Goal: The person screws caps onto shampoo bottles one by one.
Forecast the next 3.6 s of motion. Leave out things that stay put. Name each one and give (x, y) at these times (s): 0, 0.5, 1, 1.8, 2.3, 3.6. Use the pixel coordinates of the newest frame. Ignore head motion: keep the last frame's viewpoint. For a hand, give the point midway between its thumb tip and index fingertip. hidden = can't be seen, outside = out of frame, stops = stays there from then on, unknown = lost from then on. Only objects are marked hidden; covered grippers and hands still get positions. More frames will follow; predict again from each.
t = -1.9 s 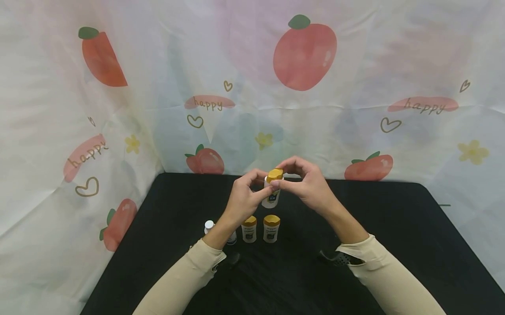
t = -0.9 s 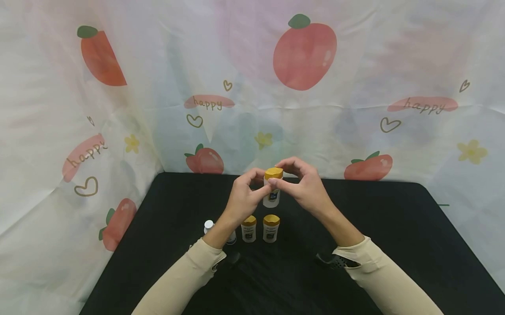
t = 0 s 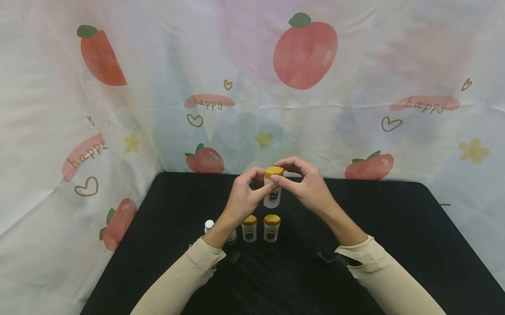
white shampoo bottle: (273, 192) (280, 196) (286, 205) (294, 216) (295, 224) (292, 232)
gold bottle cap: (274, 172) (280, 179) (288, 188) (297, 201) (297, 210) (295, 219)
left hand: (284, 181) (290, 185) (297, 194) (305, 207) (304, 216) (300, 224)
right hand: (283, 173) (290, 180) (296, 188) (306, 201) (306, 209) (303, 220)

